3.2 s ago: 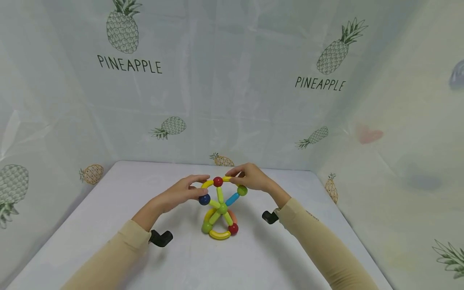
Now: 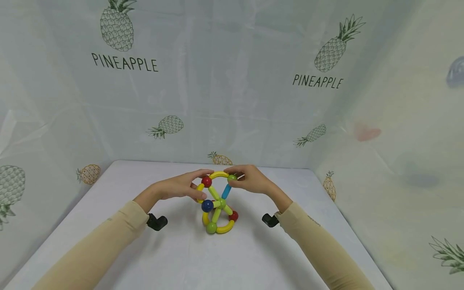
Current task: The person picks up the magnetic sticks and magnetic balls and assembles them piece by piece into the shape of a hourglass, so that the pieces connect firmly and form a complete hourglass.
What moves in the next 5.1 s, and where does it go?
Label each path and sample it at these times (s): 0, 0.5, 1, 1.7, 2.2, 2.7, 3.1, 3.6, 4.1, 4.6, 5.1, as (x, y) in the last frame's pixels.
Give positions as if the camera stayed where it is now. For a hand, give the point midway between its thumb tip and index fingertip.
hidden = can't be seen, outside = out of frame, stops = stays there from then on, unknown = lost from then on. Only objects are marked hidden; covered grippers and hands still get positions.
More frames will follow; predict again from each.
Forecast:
curved yellow magnetic stick: hidden hidden (251, 182) (252, 182) (249, 188) (250, 190) (250, 191) (250, 185) (247, 184) (246, 184) (243, 187)
right hand: (227, 180) (231, 181) (249, 182) (251, 184) (250, 189) (250, 192) (251, 192) (248, 185) (246, 182) (243, 182) (240, 184)

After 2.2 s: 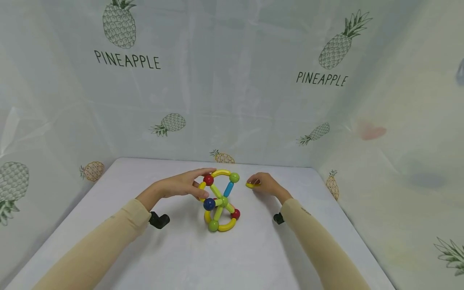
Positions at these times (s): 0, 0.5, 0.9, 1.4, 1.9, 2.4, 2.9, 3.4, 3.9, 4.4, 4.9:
curved yellow magnetic stick: (252, 186) (252, 189) (252, 190) (252, 184) (249, 183) (248, 183) (245, 186) (243, 188) (242, 190) (241, 192) (239, 194)
right hand: (252, 187) (252, 191) (253, 191) (251, 183) (248, 181) (245, 181) (243, 183) (243, 183) (242, 183) stops

